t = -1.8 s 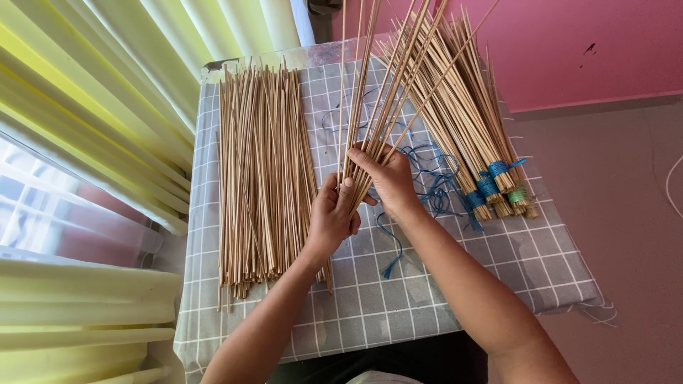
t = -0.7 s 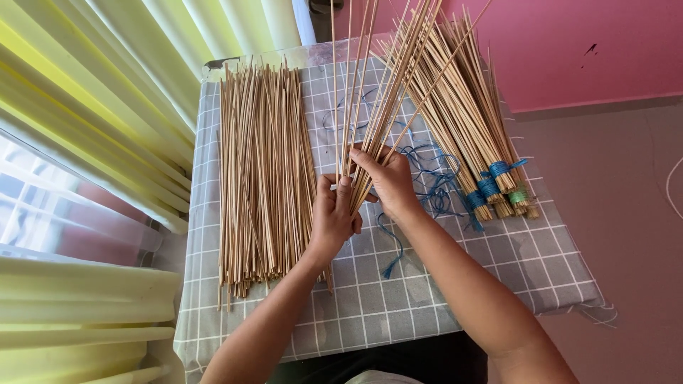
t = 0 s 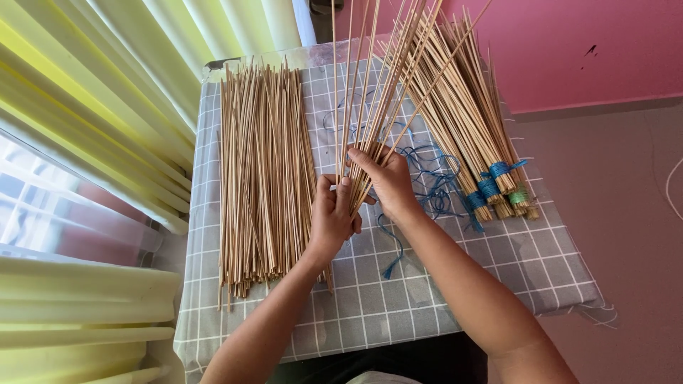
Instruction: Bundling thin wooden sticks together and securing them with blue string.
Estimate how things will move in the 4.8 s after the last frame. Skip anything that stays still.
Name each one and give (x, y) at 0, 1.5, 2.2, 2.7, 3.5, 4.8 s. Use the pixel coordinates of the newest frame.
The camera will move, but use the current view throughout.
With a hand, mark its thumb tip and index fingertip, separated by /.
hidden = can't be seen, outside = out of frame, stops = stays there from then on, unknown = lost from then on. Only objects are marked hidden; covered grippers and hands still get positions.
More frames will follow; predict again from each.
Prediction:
bunch of thin wooden sticks: (384, 96) (387, 97) (379, 96) (361, 92) (353, 99) (352, 105)
left hand: (346, 178)/(351, 181) (354, 185)/(364, 179) (307, 196)/(301, 198) (308, 198)/(301, 203) (314, 151)/(309, 160) (326, 141)/(325, 152)
right hand: (351, 150)/(357, 153) (349, 151)/(338, 156) (339, 151)/(343, 186) (335, 146)/(344, 183) (343, 156)/(344, 175) (343, 161)/(339, 176)

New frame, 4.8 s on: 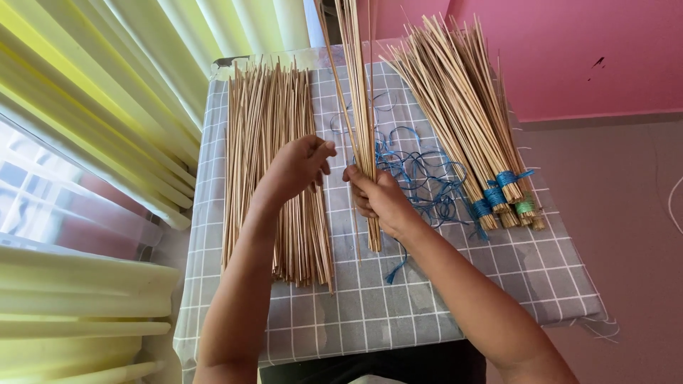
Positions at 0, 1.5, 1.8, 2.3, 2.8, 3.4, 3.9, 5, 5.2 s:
bunch of thin wooden sticks: (361, 109) (350, 102) (357, 100) (340, 90) (343, 85) (344, 90) (359, 97) (351, 103) (348, 104)
left hand: (332, 144)/(331, 154) (339, 137)/(335, 142) (323, 125)/(340, 114) (376, 180)/(378, 168) (386, 178)/(369, 175) (396, 194)/(368, 211) (391, 180)/(360, 208) (245, 180)/(238, 190) (251, 180)/(240, 191)
right hand: (349, 165)/(345, 179) (346, 169)/(344, 185) (346, 173)/(336, 188) (326, 200)/(323, 196) (327, 200)/(336, 208) (321, 220)/(330, 225) (329, 227)/(325, 210) (345, 180)/(363, 208) (344, 181)/(363, 208)

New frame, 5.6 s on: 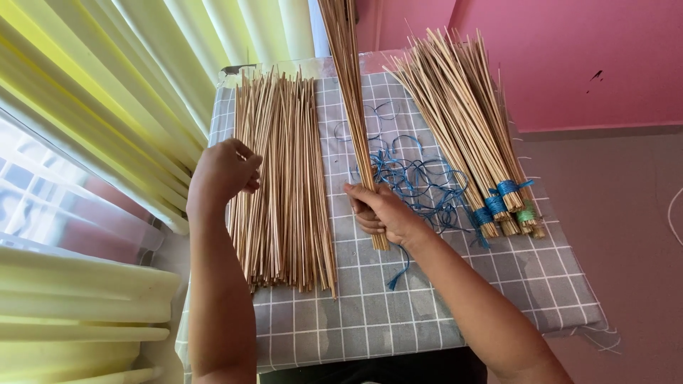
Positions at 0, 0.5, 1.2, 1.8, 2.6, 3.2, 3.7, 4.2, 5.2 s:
bunch of thin wooden sticks: (354, 112) (350, 114) (377, 115) (356, 118) (383, 116) (374, 117) (376, 116) (366, 117) (380, 117)
left hand: (257, 165)/(255, 166) (319, 144)/(317, 155) (293, 180)/(289, 185) (323, 148)/(319, 158) (315, 161)/(311, 164) (330, 191)/(314, 188) (312, 185)/(311, 196) (342, 157)/(338, 162) (341, 156)/(336, 158)
right hand: (347, 185)/(359, 213) (340, 191)/(347, 207) (354, 174)/(354, 199) (346, 183)/(345, 201) (357, 173)/(345, 184) (353, 177)/(348, 193) (354, 176)/(348, 189) (353, 178)/(354, 195) (354, 173)/(351, 186)

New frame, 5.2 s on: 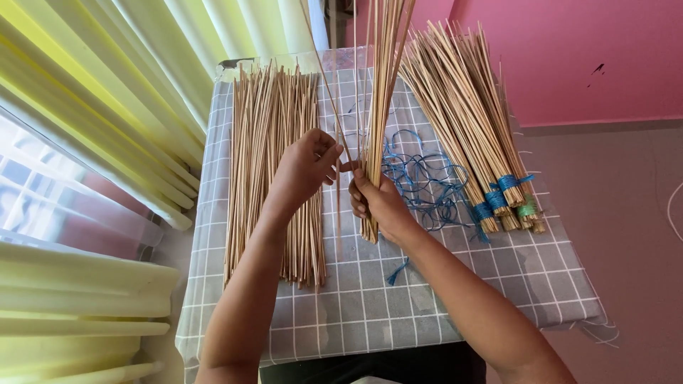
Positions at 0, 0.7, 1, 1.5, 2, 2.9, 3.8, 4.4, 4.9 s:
bunch of thin wooden sticks: (380, 109) (401, 109) (372, 103) (368, 101) (353, 101) (390, 99) (361, 112) stops
single thin wooden stick: (337, 144) (361, 125) hidden hidden hidden hidden hidden hidden hidden
left hand: (341, 149)/(336, 151) (360, 138)/(358, 141) (386, 182)/(346, 105) (400, 173)/(393, 179) (392, 172)/(371, 186) (399, 183)/(371, 208) (319, 149)/(309, 151) (314, 192)/(309, 192) (333, 149)/(331, 156)
right hand: (353, 166)/(351, 179) (359, 169)/(349, 186) (348, 196)/(349, 204) (335, 213)/(331, 197) (338, 213)/(335, 186) (331, 201)/(330, 185) (345, 178)/(365, 209) (350, 176)/(369, 207) (346, 171)/(343, 190)

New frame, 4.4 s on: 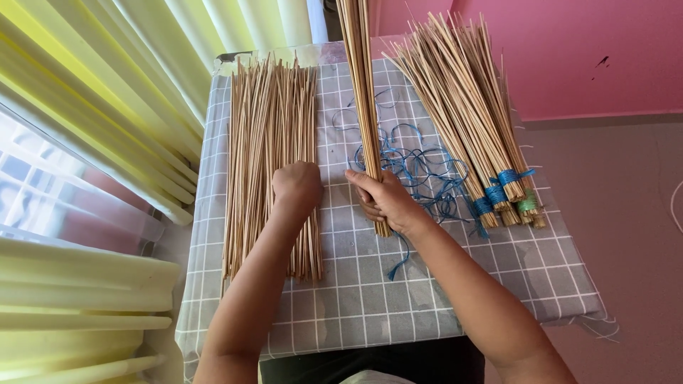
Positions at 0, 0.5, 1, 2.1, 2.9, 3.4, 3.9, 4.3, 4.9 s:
bunch of thin wooden sticks: (364, 107) (359, 108) (381, 106) (389, 106) (387, 107) (385, 108) (360, 109) (387, 108) (373, 108)
single thin wooden stick: hidden (329, 134) (339, 120) hidden hidden hidden hidden hidden hidden
single thin wooden stick: hidden hidden hidden (335, 127) (343, 124) (350, 119) hidden hidden hidden
left hand: (313, 187)/(309, 187) (332, 144)/(330, 151) (313, 185)/(294, 183) (341, 136)/(337, 143) (321, 182)/(305, 183) (319, 173)/(303, 179) (337, 146)/(334, 152) (339, 186)/(328, 188) (342, 142)/(343, 146)
right hand: (349, 171)/(368, 202) (345, 166)/(342, 185) (351, 166)/(350, 185) (354, 160)/(343, 173) (352, 164)/(347, 183) (355, 161)/(349, 175) (344, 173)/(347, 190) (360, 159)/(354, 175) (350, 165)/(347, 177)

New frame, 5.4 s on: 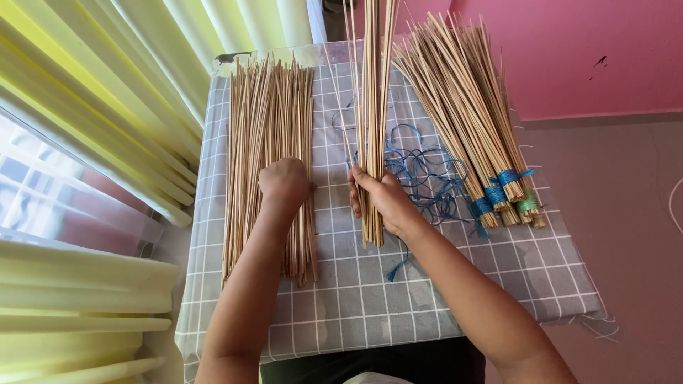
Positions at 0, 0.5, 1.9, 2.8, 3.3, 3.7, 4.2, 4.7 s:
left hand: (305, 185)/(296, 185) (301, 174)/(290, 179) (339, 143)/(336, 144) (347, 143)/(342, 144) (351, 144)/(347, 145) (305, 184)/(296, 183) (292, 184)/(289, 185) (354, 145)/(349, 149)

